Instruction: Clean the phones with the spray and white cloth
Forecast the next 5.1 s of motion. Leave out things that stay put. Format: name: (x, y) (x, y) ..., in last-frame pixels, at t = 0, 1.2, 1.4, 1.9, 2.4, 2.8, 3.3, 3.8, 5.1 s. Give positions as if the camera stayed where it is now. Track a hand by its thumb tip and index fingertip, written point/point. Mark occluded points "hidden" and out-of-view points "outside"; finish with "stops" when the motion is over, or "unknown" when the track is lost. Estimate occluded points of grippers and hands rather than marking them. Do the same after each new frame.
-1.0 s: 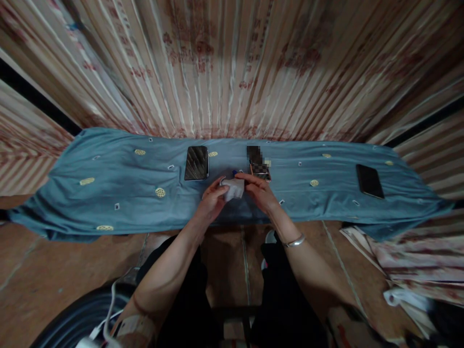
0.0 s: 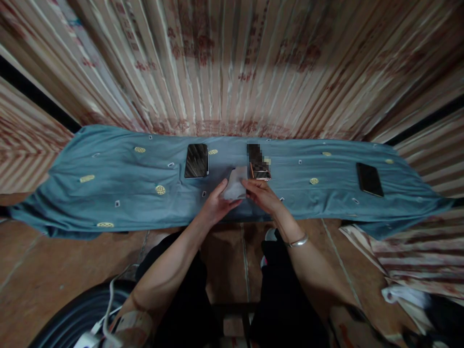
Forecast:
white cloth: (235, 186) (216, 180) (215, 180) (220, 181) (222, 183) (222, 184) (223, 185) (227, 185) (233, 179)
small spray bottle with blue cap: hidden (243, 185) (240, 190) (235, 190) (235, 190) (235, 191) (240, 183) hidden hidden
left hand: (228, 180)/(235, 183) (218, 177)/(216, 176) (218, 177)/(217, 175) (222, 180)/(222, 177) (225, 183)/(226, 181) (224, 183)/(225, 180) (219, 180)/(221, 178) (223, 177)/(225, 179) (204, 172)/(180, 156)
right hand: (243, 182)/(241, 190) (237, 179)/(234, 176) (235, 184)/(231, 181) (232, 195)/(231, 170) (235, 197)/(228, 178) (235, 196)/(230, 177) (238, 184)/(236, 172) (231, 178)/(232, 181) (239, 172)/(238, 173)

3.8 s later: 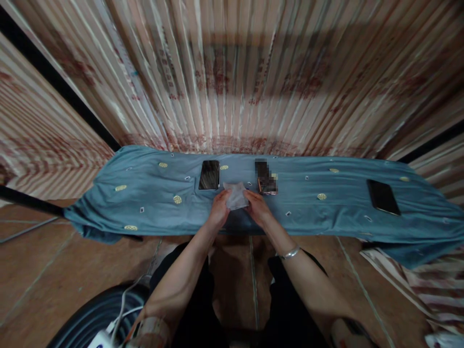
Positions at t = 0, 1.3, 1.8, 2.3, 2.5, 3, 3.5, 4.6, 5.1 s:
white cloth: (236, 196) (242, 191) (258, 182) (262, 189) (263, 192) (264, 189) (254, 182) (240, 182) (259, 169)
black smartphone with silver edge: (210, 174) (208, 173) (241, 184) (252, 190) (249, 191) (250, 193) (241, 185) (243, 184) (256, 191)
left hand: (233, 189)/(235, 191) (216, 184)/(196, 170) (240, 203)/(226, 175) (253, 211)/(236, 179) (237, 189)/(233, 184) (234, 191)/(256, 199) (228, 189)/(243, 188) (234, 194)/(237, 186) (249, 199)/(250, 191)
right hand: (240, 190)/(241, 192) (247, 185)/(247, 185) (260, 177)/(260, 179) unknown

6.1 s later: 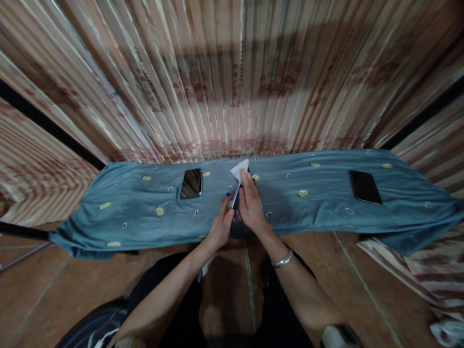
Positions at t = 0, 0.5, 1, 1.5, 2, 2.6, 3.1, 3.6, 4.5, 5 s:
white cloth: (240, 171) (233, 177) (215, 191) (234, 177) (212, 200) (223, 191) (223, 188) (235, 177) (241, 186) (227, 202)
black smartphone with silver edge: (237, 193) (229, 198) (219, 185) (231, 200) (213, 189) (224, 196) (228, 199) (235, 199) (230, 198) (219, 194)
left hand: (233, 209)/(232, 198) (224, 209)/(225, 199) (212, 199)/(219, 195) (224, 201)/(230, 194) (200, 194)/(224, 193) (209, 194)/(225, 191) (224, 202)/(230, 197) (230, 209)/(233, 201) (227, 204)/(232, 198) (210, 196)/(213, 189)
right hand: (242, 190)/(240, 170) (231, 199)/(229, 179) (217, 216)/(213, 196) (233, 199)/(231, 180) (213, 225)/(205, 206) (224, 215)/(219, 197) (231, 210)/(219, 194) (244, 195)/(236, 176) (239, 191)/(236, 183) (225, 205)/(222, 198)

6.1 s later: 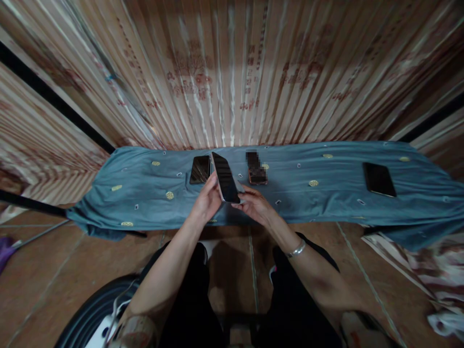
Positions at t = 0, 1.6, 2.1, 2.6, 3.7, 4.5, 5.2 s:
white cloth: (239, 193) (231, 204) (221, 186) (238, 174) (241, 172) stops
black smartphone with silver edge: (225, 178) (211, 175) (212, 178) (235, 193) (240, 198) (241, 196) (236, 194)
left hand: (219, 174)/(223, 172) (216, 175)/(202, 165) (215, 174)/(219, 177) (236, 187)/(240, 185) (243, 194)/(239, 187) (245, 195)/(244, 189) (233, 189)/(239, 192)
right hand: (236, 197)/(235, 187) (235, 196)/(232, 196) (225, 211)/(220, 189) (236, 196)/(233, 177) (243, 189)/(239, 172) (252, 178)/(245, 171) (245, 180)/(243, 169)

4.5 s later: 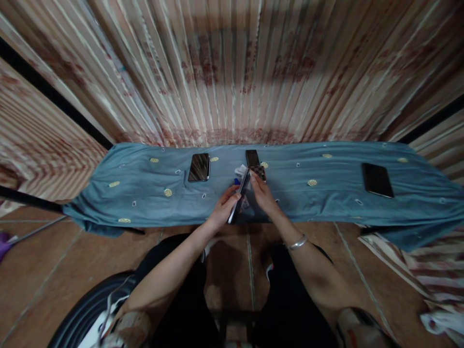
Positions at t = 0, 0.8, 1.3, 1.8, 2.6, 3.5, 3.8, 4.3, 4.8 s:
white cloth: (242, 174) (242, 172) (234, 176) (221, 194) (220, 200) (220, 200) (221, 197) (228, 190) (240, 177)
black smartphone with silver edge: (239, 194) (234, 193) (224, 189) (220, 187) (213, 184) (222, 185) (222, 183) (228, 188) (239, 198)
left hand: (243, 193)/(242, 188) (231, 187)/(237, 190) (219, 181)/(226, 187) unknown
right hand: (250, 176)/(244, 169) (244, 178)/(242, 168) (233, 185)/(233, 173) (223, 200)/(219, 188) (222, 205)/(217, 195) (220, 201)/(217, 194) (221, 200)/(218, 190) (226, 192)/(227, 183) (239, 179)/(239, 169)

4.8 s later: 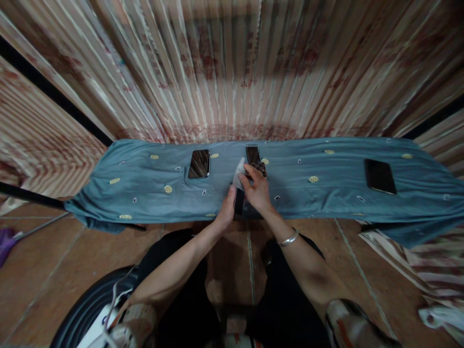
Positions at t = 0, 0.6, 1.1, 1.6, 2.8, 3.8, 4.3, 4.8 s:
white cloth: (240, 174) (223, 180) (232, 172) (217, 178) (217, 202) (215, 185) (218, 179) (215, 183)
black smartphone with silver edge: (239, 194) (228, 186) (231, 193) (216, 200) (213, 220) (222, 201) stops
left hand: (233, 185)/(241, 182) (216, 178)/(229, 172) (224, 179)/(232, 174) (210, 185)/(221, 178) (204, 208)/(218, 203) (210, 190)/(220, 185) (214, 190)/(221, 185) unknown
right hand: (240, 175)/(239, 165) (226, 191)/(218, 176) (236, 179)/(230, 163) (221, 184)/(216, 169) (216, 220)/(212, 201) (223, 206)/(209, 191) (225, 199)/(215, 183) (218, 204)/(205, 192)

